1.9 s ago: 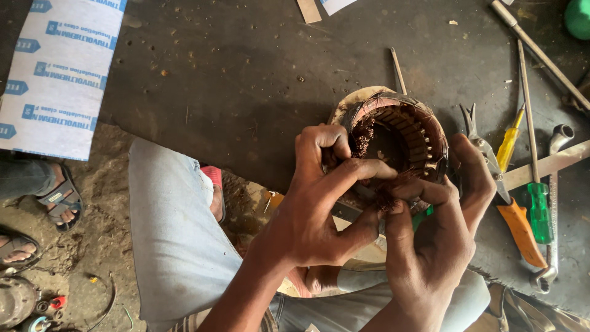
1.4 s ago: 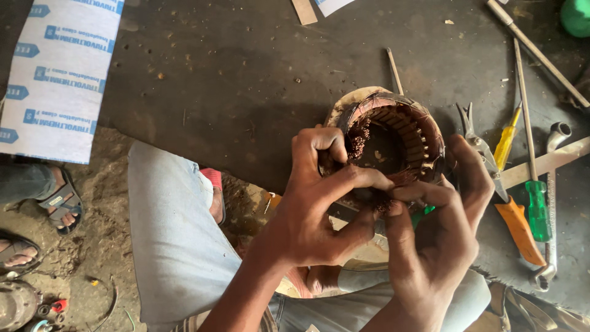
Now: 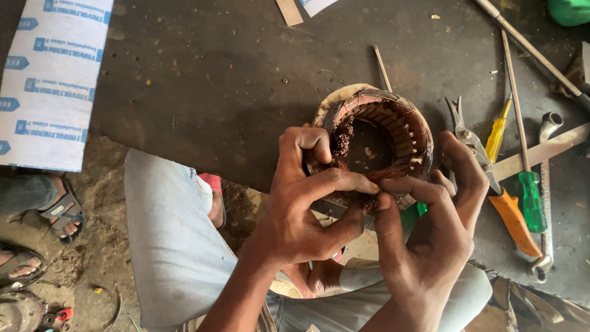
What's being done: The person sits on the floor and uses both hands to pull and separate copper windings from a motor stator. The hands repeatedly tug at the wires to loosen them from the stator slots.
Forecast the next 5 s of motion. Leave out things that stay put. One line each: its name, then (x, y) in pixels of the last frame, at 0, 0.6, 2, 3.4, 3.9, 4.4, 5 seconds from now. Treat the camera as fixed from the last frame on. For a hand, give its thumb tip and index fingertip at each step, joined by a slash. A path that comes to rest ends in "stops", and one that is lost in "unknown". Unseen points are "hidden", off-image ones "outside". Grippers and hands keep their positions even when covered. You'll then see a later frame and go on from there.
left hand: (355, 216)/(365, 189) (352, 213)/(356, 171) (360, 220)/(358, 194) (361, 219)/(362, 192) (363, 219)/(363, 185) (353, 220)/(364, 188) (353, 221)/(366, 191)
right hand: (382, 192)/(391, 180) (376, 199)/(385, 183) (389, 198)/(398, 183) (376, 207)/(387, 191) (371, 206)/(386, 183) (386, 206)/(403, 185) (381, 196)/(388, 185)

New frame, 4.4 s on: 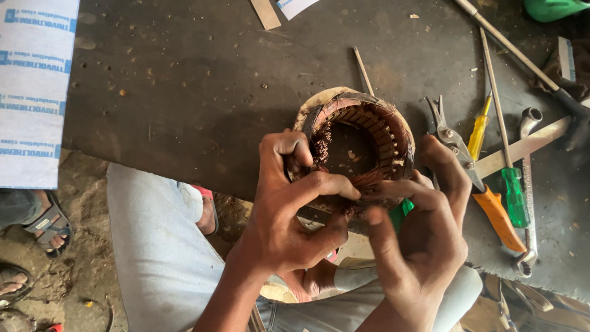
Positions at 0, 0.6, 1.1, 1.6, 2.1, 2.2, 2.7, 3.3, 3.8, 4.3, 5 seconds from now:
bundle of copper windings: (356, 199) (353, 201) (353, 202) (354, 200) (356, 203) (356, 205) (343, 204) (348, 205) (347, 208) (346, 207) (351, 208)
left hand: (338, 224)/(348, 192) (339, 225)/(349, 195) (340, 227)/(348, 196) (343, 225)/(349, 196) (343, 228)/(348, 200) (340, 230)/(346, 200) (336, 217)/(339, 199) (340, 219)/(347, 199) (342, 218)/(348, 203) (351, 219)/(347, 204) (342, 219)/(352, 207)
right hand: (370, 210)/(386, 188) (365, 199)/(372, 188) (364, 206)/(378, 183) (370, 207)/(382, 187) (364, 198)/(376, 183) (363, 197)/(372, 184) (353, 199)/(364, 180) (357, 199)/(366, 190) (354, 206)/(359, 197) (368, 199)/(376, 195) (375, 191)/(380, 193)

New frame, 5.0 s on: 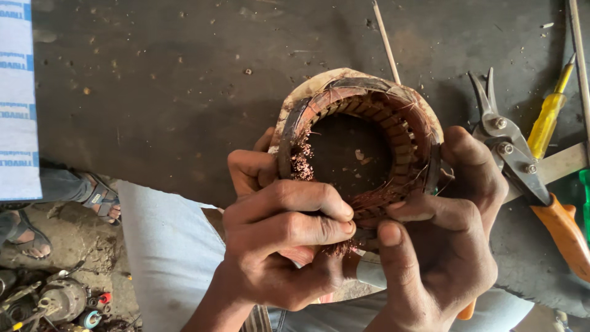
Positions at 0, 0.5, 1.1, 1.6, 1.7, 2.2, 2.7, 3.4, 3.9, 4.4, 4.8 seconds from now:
round metal motor stator: (356, 155) (354, 157) (352, 155) (352, 155) (353, 155) (355, 154) (357, 150) (359, 153) (355, 167) (354, 173) (349, 169)
bundle of copper windings: (347, 237) (346, 236) (345, 237) (343, 238) (344, 238) (343, 235) (341, 232) (342, 236) (356, 225) (350, 234) (345, 229)
left hand: (338, 245)/(344, 239) (332, 244)/(349, 237) (335, 241)/(352, 236) (335, 245)/(348, 237) (336, 241)/(349, 236) (337, 244)/(345, 234) (334, 242)/(343, 232) (334, 235)/(343, 233) (335, 244)/(354, 218) (341, 241)/(351, 241) (334, 243)/(350, 212)
right hand: (377, 220)/(391, 215) (381, 221)/(391, 210) (381, 219)/(390, 211) (378, 221)/(387, 212) (378, 221)/(387, 212) (378, 223)/(391, 213) (382, 217)/(389, 207) (388, 218)/(400, 204) (382, 223)/(398, 196) (370, 232)/(378, 208) (359, 236)/(370, 214)

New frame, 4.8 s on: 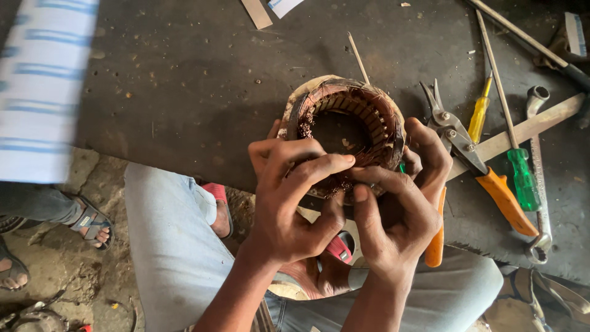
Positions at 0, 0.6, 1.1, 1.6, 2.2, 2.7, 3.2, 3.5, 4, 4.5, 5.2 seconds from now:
bundle of copper windings: (341, 184) (342, 190) (345, 191) (346, 190) (343, 191) (344, 196) (349, 195) (348, 198) (342, 197) (343, 195) (345, 190)
left hand: (333, 200)/(346, 166) (332, 210)/(343, 181) (335, 202)/(347, 177) (338, 208)/(342, 173) (334, 213)/(343, 187) (331, 220)/(341, 186) (341, 214)/(345, 187) (345, 222)/(349, 193) (341, 217)/(348, 186) (348, 225)/(345, 181) (350, 222)/(342, 187)
right hand: (352, 188)/(358, 175) (361, 193)/(367, 166) (353, 196)/(361, 173) (350, 204)/(357, 182) (342, 189)/(355, 167) (325, 207)/(357, 169) (336, 211)/(368, 182) (331, 210)/(365, 177) (320, 204)/(362, 176) (316, 207)/(357, 185) (315, 208)/(360, 172)

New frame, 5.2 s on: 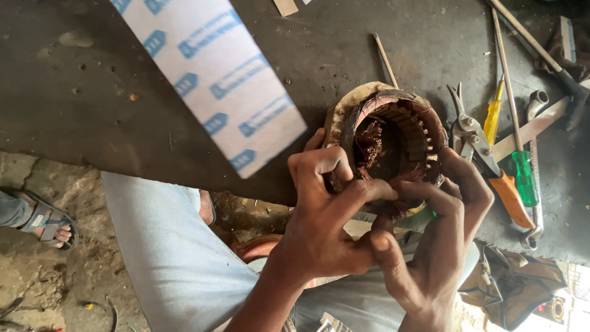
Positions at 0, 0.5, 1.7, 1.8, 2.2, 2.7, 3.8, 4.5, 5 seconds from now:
bundle of copper windings: (397, 202) (400, 202) (398, 202) (399, 202) (399, 203) (397, 201) (385, 184) (382, 199) (382, 186)
left hand: (400, 234)/(385, 196) (395, 229)/(388, 199) (395, 234)/(387, 200) (396, 237)/(386, 200) (393, 238)/(388, 197) (393, 224)/(382, 183) (389, 198)/(369, 184) (380, 222)/(372, 198) (378, 207)/(393, 194)
right hand: (381, 231)/(412, 182) (376, 227)/(408, 185) (376, 229)/(406, 183) (376, 228)/(410, 181) (375, 227)/(406, 180) (370, 232)/(407, 174) (394, 238)/(429, 206) (397, 222)/(424, 189) (403, 219)/(431, 187)

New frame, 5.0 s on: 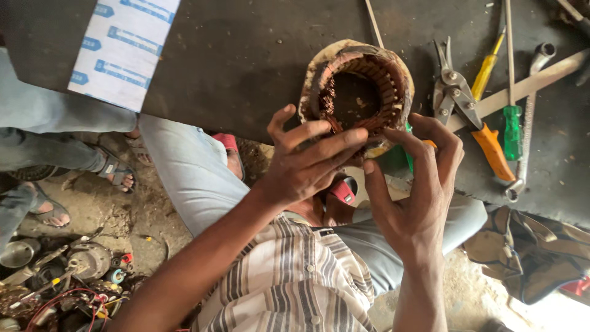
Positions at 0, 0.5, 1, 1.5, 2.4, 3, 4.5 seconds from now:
bundle of copper windings: (358, 138) (357, 142) (359, 138) (363, 129) (361, 141) (350, 148) (358, 138)
left hand: (356, 158)/(366, 144) (346, 166)/(362, 149) (349, 156)/(368, 152) (351, 161)/(336, 168) (347, 168)/(354, 146) (351, 166)/(349, 126) (354, 145)/(352, 136)
right hand: (369, 164)/(390, 133) (380, 167)/(402, 139) (375, 168)/(398, 142) (373, 176)/(393, 148) (359, 171)/(372, 142) (348, 166)/(364, 137) (355, 170)/(366, 141)

